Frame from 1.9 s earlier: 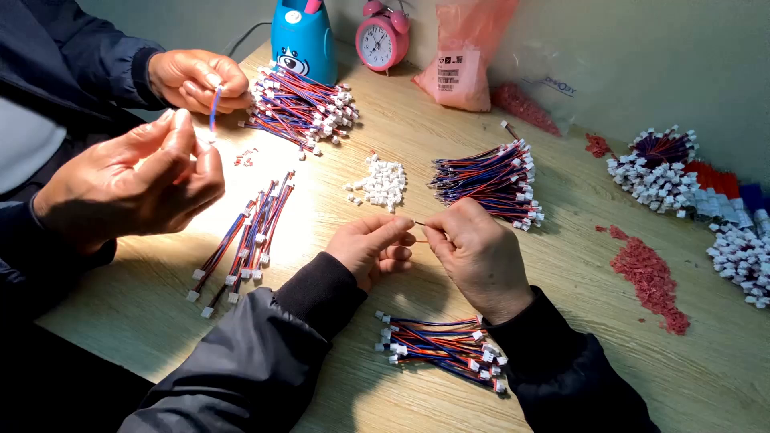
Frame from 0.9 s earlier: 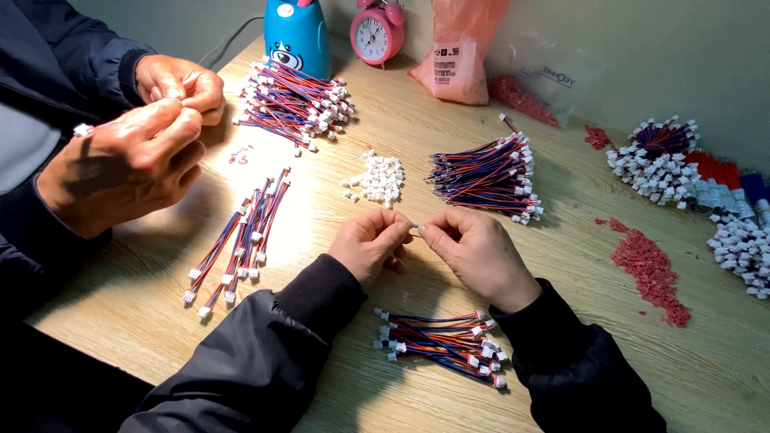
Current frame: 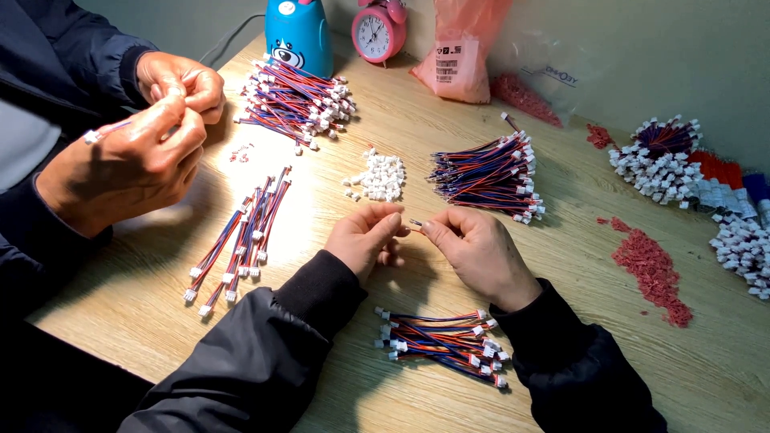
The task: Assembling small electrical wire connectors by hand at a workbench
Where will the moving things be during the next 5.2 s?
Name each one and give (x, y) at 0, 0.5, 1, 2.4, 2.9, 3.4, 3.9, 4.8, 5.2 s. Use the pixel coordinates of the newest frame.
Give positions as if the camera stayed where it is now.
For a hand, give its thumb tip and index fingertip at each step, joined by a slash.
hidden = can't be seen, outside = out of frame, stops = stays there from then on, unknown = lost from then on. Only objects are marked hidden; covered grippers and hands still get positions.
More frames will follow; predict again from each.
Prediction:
left hand: (400, 217)/(401, 213) (402, 218)/(405, 215) (404, 223)/(408, 217) (408, 227)/(412, 222) (409, 231)/(406, 214) (407, 224)/(409, 220) stops

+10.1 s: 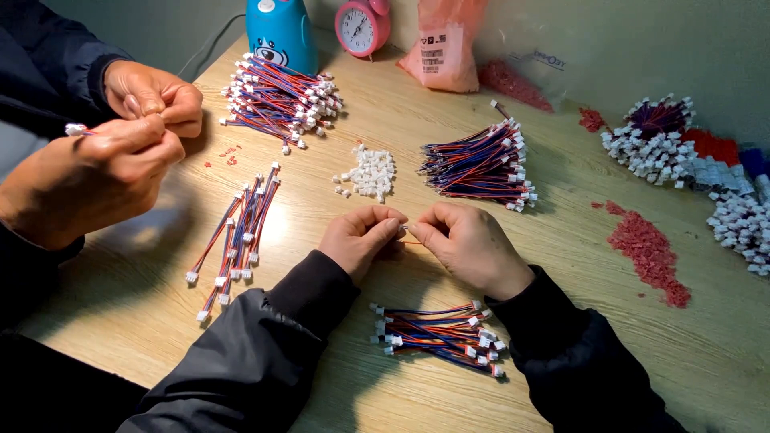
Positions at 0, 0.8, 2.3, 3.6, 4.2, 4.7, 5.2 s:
red and blue wire harness with white plug: (409, 229) (410, 227) (407, 220) (407, 218) (411, 224) (427, 220) (414, 296)
small white connector housing: (402, 225) (404, 222) (400, 217) (394, 217) (402, 222) (380, 214) hidden
left hand: (399, 222)/(403, 217) (401, 221)/(405, 222) (397, 214)/(401, 217) (392, 212)/(399, 219) (397, 219)/(400, 225) (377, 210)/(378, 212) (389, 251)/(392, 236)
right hand: (419, 230)/(419, 233) (415, 227)/(417, 230) (413, 220)/(411, 216) (411, 220)/(418, 226) (407, 219)/(417, 231) (508, 178)/(509, 174) (505, 153)/(497, 142)

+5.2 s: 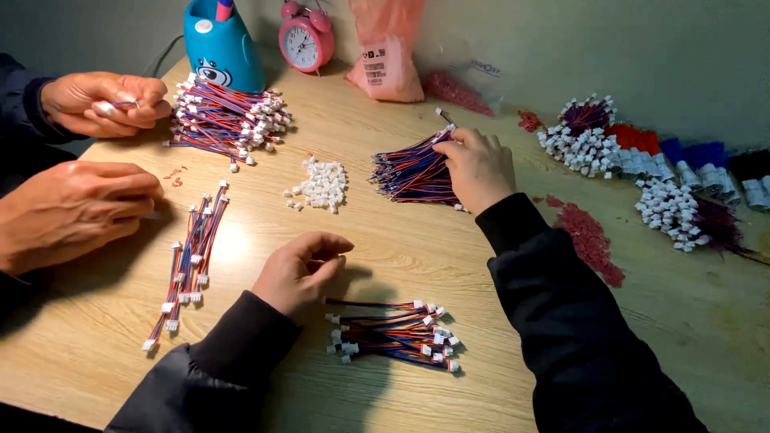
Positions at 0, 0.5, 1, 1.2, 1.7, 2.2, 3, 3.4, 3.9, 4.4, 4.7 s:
red and blue wire harness with white plug: hidden (445, 159) (460, 158) (464, 191) (402, 232) (398, 226) (363, 240) (361, 226) (359, 224) (367, 230) (374, 229)
left hand: (344, 262)/(346, 246) (373, 282)/(377, 284) (368, 228)/(376, 212) (378, 216)/(376, 192) (396, 230)/(400, 228) (359, 243)/(361, 239) (354, 241)/(356, 241) (352, 233)/(351, 228) (344, 228)/(344, 228) (321, 213)/(323, 203) (333, 220)/(324, 210)
right hand: (448, 159)/(440, 148) (450, 159)/(447, 153) (471, 152)/(455, 139) (462, 167)/(449, 145) (407, 237)/(400, 204) (430, 218)/(428, 190) (366, 237)/(363, 242) (370, 227)/(372, 236) (365, 219)/(361, 218) (367, 229)/(365, 231) (377, 230)/(378, 232)

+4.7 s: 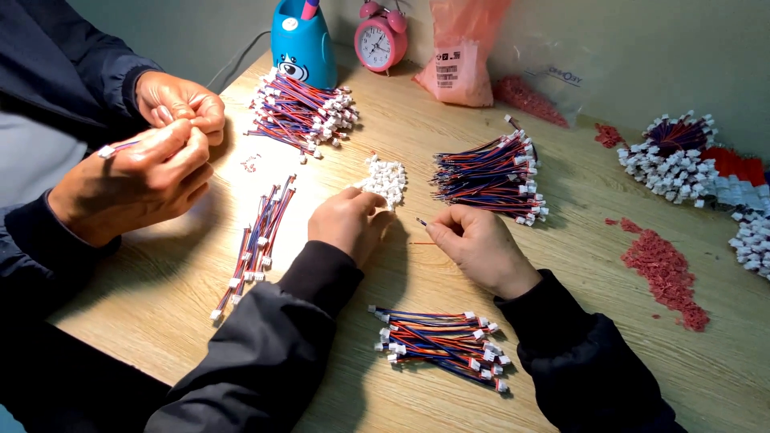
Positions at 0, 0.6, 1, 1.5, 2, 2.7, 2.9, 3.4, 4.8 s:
red and blue wire harness with white plug: (430, 229) (426, 231) (422, 239) (422, 238) (424, 237) (420, 240) (419, 240) (420, 243) (417, 248)
small white connector housing: hidden hidden (400, 227) (410, 237) (411, 236) (406, 233) (406, 234) (410, 240) (408, 243)
left hand: (389, 215)/(382, 205) (389, 221)/(384, 217) (402, 233)/(396, 221) (412, 247)/(407, 233) (407, 247)/(406, 230) (401, 237)/(401, 220) (402, 239)/(401, 220) (407, 243)/(403, 222) (410, 248)/(405, 224)
right hand: (432, 230)/(433, 232) (430, 234)/(429, 234) (425, 242)/(424, 244) (427, 239)/(427, 243) (427, 239)/(429, 242) (423, 242)/(426, 244) (424, 242)/(427, 245) (425, 242)/(433, 249) (417, 246)/(420, 251)

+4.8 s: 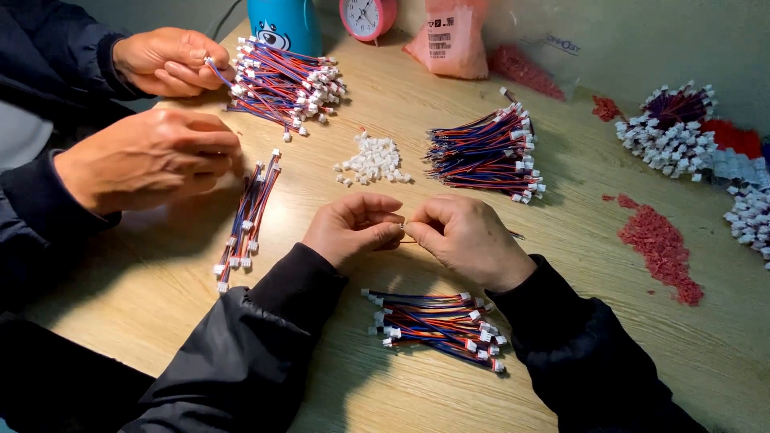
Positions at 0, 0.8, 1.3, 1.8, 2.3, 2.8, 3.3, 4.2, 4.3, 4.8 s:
red and blue wire harness with white plug: (411, 230) (409, 223) (403, 212) (405, 215) (405, 217) (408, 218) (469, 218) (401, 209) (398, 197) (397, 216)
small white connector housing: (402, 225) (398, 220) (390, 210) (394, 214) (395, 217) (392, 217) (435, 211) (387, 206) (384, 202) hidden
left hand: (403, 230)/(398, 205) (399, 221)/(391, 199) (386, 213)/(381, 196) (387, 215)/(384, 198) (389, 217)/(386, 200) (393, 220)/(388, 197) (393, 233)/(396, 217) (398, 212)/(406, 197) (393, 206)/(398, 191) (407, 226)/(400, 181)
right hand: (411, 228)/(415, 233) (411, 221)/(411, 221) (398, 229)/(398, 226) (408, 218)/(412, 222) (409, 217)/(416, 225) (420, 220)/(413, 213) (487, 225)/(494, 210) (393, 203)/(389, 195) (405, 201)/(406, 192) (411, 209)/(414, 202)

